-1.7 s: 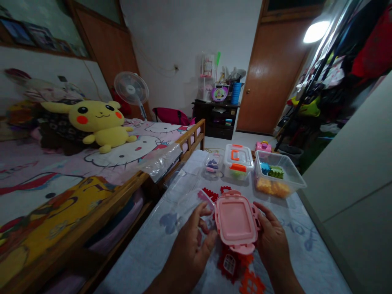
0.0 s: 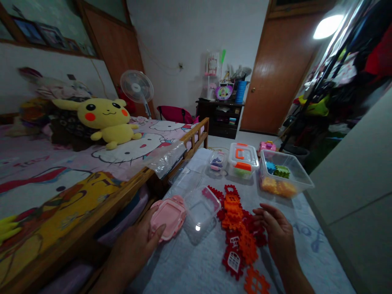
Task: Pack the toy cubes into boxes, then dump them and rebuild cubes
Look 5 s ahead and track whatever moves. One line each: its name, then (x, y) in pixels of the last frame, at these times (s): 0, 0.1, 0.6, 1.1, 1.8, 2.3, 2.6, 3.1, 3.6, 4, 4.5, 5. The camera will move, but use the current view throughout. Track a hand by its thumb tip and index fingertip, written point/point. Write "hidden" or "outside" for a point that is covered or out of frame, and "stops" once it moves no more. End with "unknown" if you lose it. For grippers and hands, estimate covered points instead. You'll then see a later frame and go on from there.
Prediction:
pink snap-lock lid: (167, 219) (170, 215) (176, 209) stops
small clear food container: (200, 213) (200, 213) (207, 198) (200, 145) (202, 151) stops
small clear box with pink latches: (217, 165) (217, 165) (217, 165) (217, 165) (217, 165) (217, 165) (217, 165) (217, 165) (218, 164) (218, 164) (216, 166) (253, 221)
small clear lid with white handle: (217, 159) (217, 159) (217, 159) (217, 159) (217, 159) (217, 159) (217, 159) (217, 159) (218, 158) (219, 158) (217, 160) (254, 214)
dark indigo toy cube pieces: (216, 163) (216, 163) (216, 163) (216, 163) (216, 163) (216, 163) (216, 163) (216, 163) (217, 161) (218, 160) (216, 164) (250, 220)
left hand: (162, 222)/(160, 208) (176, 226)/(179, 207) (202, 220)/(204, 228) (194, 152)/(196, 152) (200, 150)/(197, 147) (199, 152)/(197, 147) (202, 184)/(197, 180) (204, 172)/(200, 167) (219, 170)/(219, 167) (220, 172)/(220, 167) (214, 177)/(219, 178) (243, 233)/(248, 238)
right hand: (263, 210)/(262, 207) (263, 209)/(262, 207) (267, 209)/(266, 207) (268, 208)/(268, 207) (265, 207)/(266, 208) (264, 206)/(266, 207) (264, 207)/(265, 207) (265, 208)/(264, 207) (264, 209)/(263, 207) (264, 209)/(263, 207) (269, 209)/(268, 206) (274, 208)/(265, 199)

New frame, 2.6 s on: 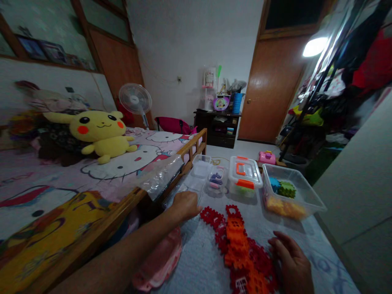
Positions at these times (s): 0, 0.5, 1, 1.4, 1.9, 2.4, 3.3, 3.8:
small clear box with pink latches: (216, 180) (216, 180) (217, 180) (218, 181) (216, 185) (262, 259) (252, 273) (250, 270)
small clear lid with white handle: (217, 174) (217, 174) (218, 174) (218, 174) (216, 178) (262, 248) (251, 261) (250, 260)
dark indigo toy cube pieces: (216, 178) (216, 178) (217, 177) (217, 176) (215, 182) (257, 255) (241, 262) (244, 260)
left hand: (200, 205)/(195, 201) (202, 190)/(199, 184) (219, 188)/(219, 185) (221, 190)/(219, 184) (214, 200)/(219, 200) (252, 281)/(259, 288) (256, 290)/(245, 239) (246, 283)/(240, 239)
right hand: (273, 237)/(273, 234) (273, 238)/(271, 234) (273, 238)/(271, 234) (273, 238)/(270, 234) (279, 240)/(276, 234) (286, 242)/(273, 227) (271, 243)/(267, 257) (276, 241)/(270, 257)

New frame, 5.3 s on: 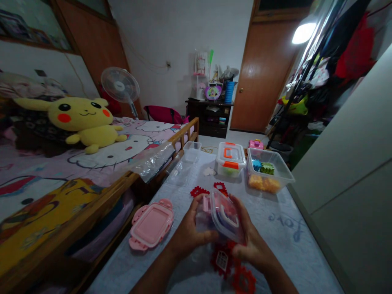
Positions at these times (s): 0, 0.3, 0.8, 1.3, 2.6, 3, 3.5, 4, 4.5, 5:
small clear box with pink latches: (215, 218) (214, 223) (214, 223) (203, 207) (211, 201) (226, 208) (225, 208) (223, 211) (221, 211) (224, 217)
small clear lid with white handle: (226, 215) (227, 217) (230, 213) (249, 199) (244, 200) (239, 205) (237, 206) (236, 209) (236, 212) (232, 215)
dark indigo toy cube pieces: (220, 224) (217, 227) (216, 226) (205, 215) (215, 249) stops
left hand: (219, 235)/(207, 196) (215, 224)/(207, 196) (214, 228)/(203, 195) (200, 194)/(196, 187) (210, 200)/(201, 182) (228, 222)/(217, 184) (225, 221)/(216, 184) (223, 229)/(216, 187) (224, 233)/(215, 186) (228, 215)/(218, 188)
right hand: (232, 251)/(233, 198) (227, 243)/(228, 201) (239, 228)/(228, 202) (256, 208)/(245, 194) (251, 214)/(241, 194) (246, 224)/(238, 195) (237, 228)/(236, 196) unknown

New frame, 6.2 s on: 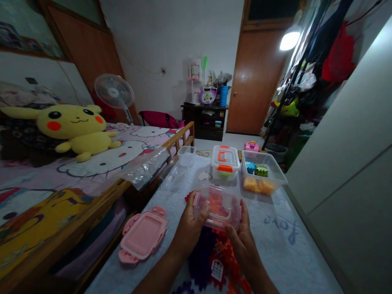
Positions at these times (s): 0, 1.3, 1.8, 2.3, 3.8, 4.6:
small clear box with pink latches: (217, 211) (200, 163) (201, 162) (203, 160) hidden (201, 163)
small clear lid with white handle: (217, 205) (201, 157) (202, 156) (203, 156) hidden (202, 157)
clear box with orange latches: (225, 167) (225, 167) (225, 167) (225, 167) hidden (213, 235)
clear lid with orange handle: (225, 157) (225, 157) (225, 157) (225, 157) hidden (215, 227)
lime green toy cube pieces: (225, 174) (225, 174) (225, 174) (225, 174) hidden (197, 239)
left hand: (209, 204)/(203, 189) (198, 162)/(199, 165) unknown
right hand: (227, 223)/(242, 201) (240, 211)/(247, 199) (240, 212)/(246, 200) (238, 212)/(244, 200) (248, 210)/(249, 200) (244, 210)/(236, 200)

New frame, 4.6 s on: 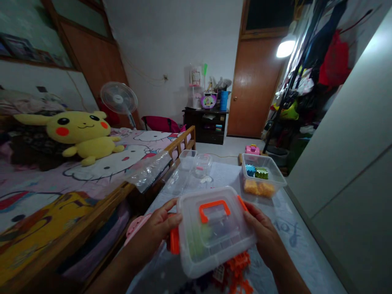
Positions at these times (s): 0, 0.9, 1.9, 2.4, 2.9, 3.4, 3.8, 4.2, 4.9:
clear box with orange latches: (214, 235) (217, 236) (204, 221) (200, 219) (190, 207) (196, 209) (200, 211) (206, 215) (189, 198)
clear lid with orange handle: (216, 226) (218, 227) (209, 212) (209, 207) (244, 197) (248, 200) (247, 201) (248, 199) (252, 198)
lime green toy cube pieces: (199, 238) (205, 243) (202, 223) (200, 222) (187, 216) (193, 217) (198, 217) (202, 219) (223, 241)
purple toy cube pieces: hidden (221, 229) (208, 205) (198, 200) (189, 196) (198, 195) (203, 194) (207, 200) (213, 211)
left hand: (185, 217)/(189, 201) (177, 217)/(186, 202) (188, 215)/(181, 198) (192, 217)/(178, 201) (177, 215)/(165, 200) unknown
right hand: (244, 210)/(237, 202) (251, 212)/(244, 205) (219, 251)/(226, 210) (214, 249)/(216, 222) (271, 212)/(265, 211) (275, 210)/(273, 213) (268, 209)/(262, 207) (273, 214)/(268, 211) (275, 209)/(264, 203)

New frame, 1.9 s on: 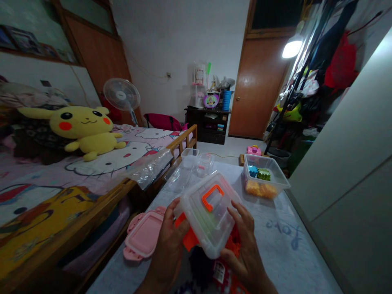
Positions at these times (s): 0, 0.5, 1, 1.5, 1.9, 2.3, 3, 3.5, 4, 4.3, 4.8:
clear box with orange latches: (206, 220) (203, 218) (192, 206) (198, 209) (203, 210) (209, 214) (192, 197) (199, 203) (203, 208) (208, 209) (197, 202)
clear lid with orange handle: (212, 212) (211, 207) (247, 198) (250, 201) (250, 202) (250, 200) (255, 199) (239, 202) (253, 207) (262, 206) (262, 206)
lime green toy cube pieces: (205, 223) (203, 222) (190, 215) (196, 216) (200, 216) (205, 219) (226, 241) stops
purple toy cube pieces: (213, 205) (203, 200) (194, 195) (202, 194) (208, 194) (211, 199) (219, 212) stops
left hand: (191, 214)/(183, 197) (194, 216)/(180, 199) (179, 213)/(167, 198) unknown
right hand: (221, 251)/(229, 211) (216, 250)/(219, 222) (274, 215)/(267, 213) (278, 212)/(275, 215) (271, 211)/(265, 209) (276, 216)/(271, 213) (279, 211)/(267, 205) (249, 227)/(250, 218) (266, 223)/(268, 213) (273, 224)/(276, 212) (287, 218)/(292, 211)

